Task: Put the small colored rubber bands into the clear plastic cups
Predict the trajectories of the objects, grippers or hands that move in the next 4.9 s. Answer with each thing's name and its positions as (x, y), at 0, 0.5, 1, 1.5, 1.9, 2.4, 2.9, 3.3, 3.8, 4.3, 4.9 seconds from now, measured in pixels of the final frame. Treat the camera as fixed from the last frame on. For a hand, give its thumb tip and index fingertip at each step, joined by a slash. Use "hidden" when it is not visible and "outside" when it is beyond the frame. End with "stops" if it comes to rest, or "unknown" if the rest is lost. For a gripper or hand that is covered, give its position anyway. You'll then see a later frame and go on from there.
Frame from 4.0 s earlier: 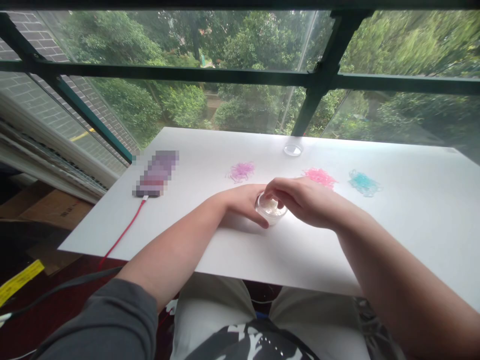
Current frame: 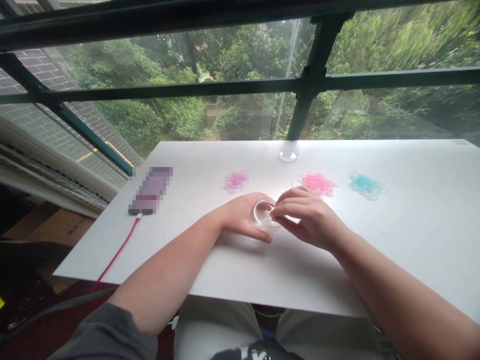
pale yellow rubber bands: (268, 216) (290, 201) (290, 201) (290, 201) (288, 202) (290, 199) (273, 208) (271, 215) (270, 215) (266, 218) (266, 218)
right hand: (277, 219)/(273, 219) (285, 211)/(271, 207) (307, 220)/(303, 201) (298, 213)/(302, 210) (303, 207)/(299, 212) (304, 197)/(304, 199) (281, 207)/(281, 210) (278, 211)/(275, 213) (279, 212)/(271, 213) (276, 219)/(273, 211) (290, 213)/(292, 191)

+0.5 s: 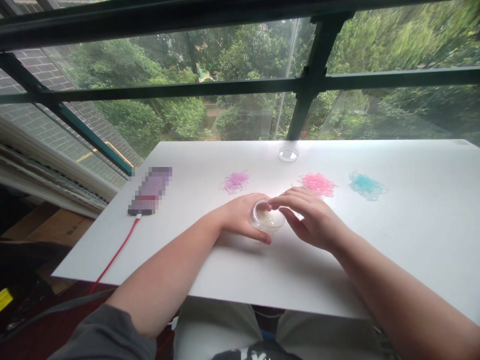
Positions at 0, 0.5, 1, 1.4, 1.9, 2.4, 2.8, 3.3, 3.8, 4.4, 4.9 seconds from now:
pale yellow rubber bands: (269, 218) (269, 218) (269, 218) (288, 202) (291, 199) (274, 209) (271, 215) (270, 216) (266, 219) (266, 219) (281, 199)
right hand: (284, 212)/(271, 208) (307, 221)/(303, 201) (298, 213)/(302, 210) (303, 208)/(299, 212) (304, 198)/(304, 199) (281, 208)/(281, 210) (278, 212)/(275, 213) (278, 212)/(271, 214) (276, 219)/(272, 212) (290, 213)/(291, 191) (283, 208)/(280, 200)

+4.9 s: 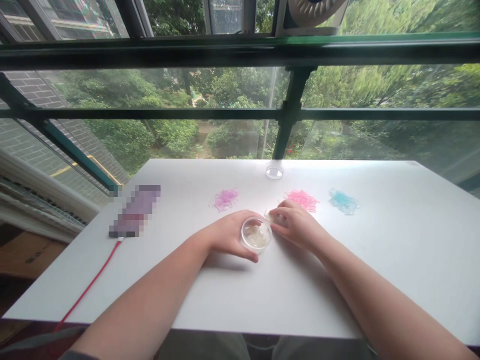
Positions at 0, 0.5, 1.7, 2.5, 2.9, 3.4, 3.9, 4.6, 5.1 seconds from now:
pale yellow rubber bands: (269, 216) (272, 215) (272, 217) (254, 237) stops
right hand: (272, 225)/(269, 217) (282, 213)/(275, 216) (281, 211)/(276, 209) (261, 238)/(255, 241) (266, 238)/(249, 239) (292, 215)/(278, 203) (269, 220)/(262, 219) (281, 210)/(275, 212) (282, 222)/(275, 227)

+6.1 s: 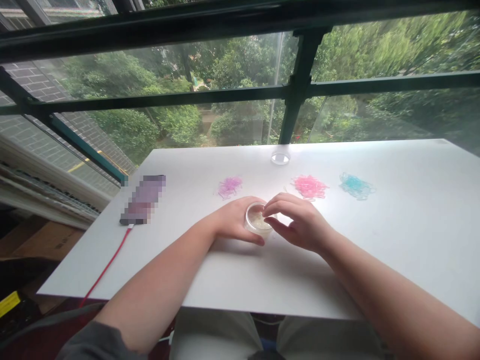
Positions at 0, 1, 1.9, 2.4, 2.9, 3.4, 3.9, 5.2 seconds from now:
pale yellow rubber bands: (260, 222) (259, 225) (275, 210) (276, 208) (266, 218) (260, 225) (260, 225) (281, 200)
right hand: (270, 219)/(266, 220) (291, 223)/(280, 225) (287, 224)/(286, 227) (288, 208)/(280, 209) (275, 218)/(271, 221) (291, 202)/(281, 198) (291, 208)/(289, 211) (288, 201)/(289, 204)

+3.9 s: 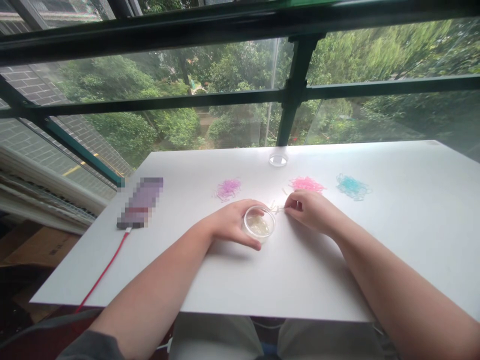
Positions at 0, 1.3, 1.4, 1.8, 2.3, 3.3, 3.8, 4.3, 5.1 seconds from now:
pale yellow rubber bands: (259, 226) (279, 201) (276, 203) (264, 220) (259, 226) (273, 205) stops
right hand: (289, 209)/(288, 212) (286, 202)/(288, 205) (283, 205)/(284, 207) (274, 219)/(269, 222) (287, 206)/(275, 196) (281, 205)/(280, 208) (281, 201)/(280, 206) (283, 201)/(282, 206) (284, 204)/(281, 207)

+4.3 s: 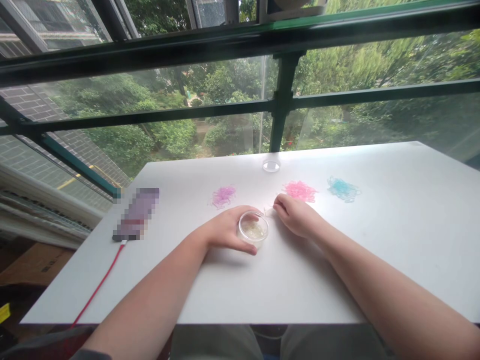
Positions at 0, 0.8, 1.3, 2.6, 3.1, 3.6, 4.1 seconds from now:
pale yellow rubber bands: (269, 210) (269, 210) (270, 209) (254, 232) stops
right hand: (277, 206)/(277, 211) (279, 208)/(276, 212) (278, 208)/(278, 210) (270, 217)/(269, 220) (279, 219)/(276, 218) (277, 218)/(274, 220) (278, 207)/(278, 211)

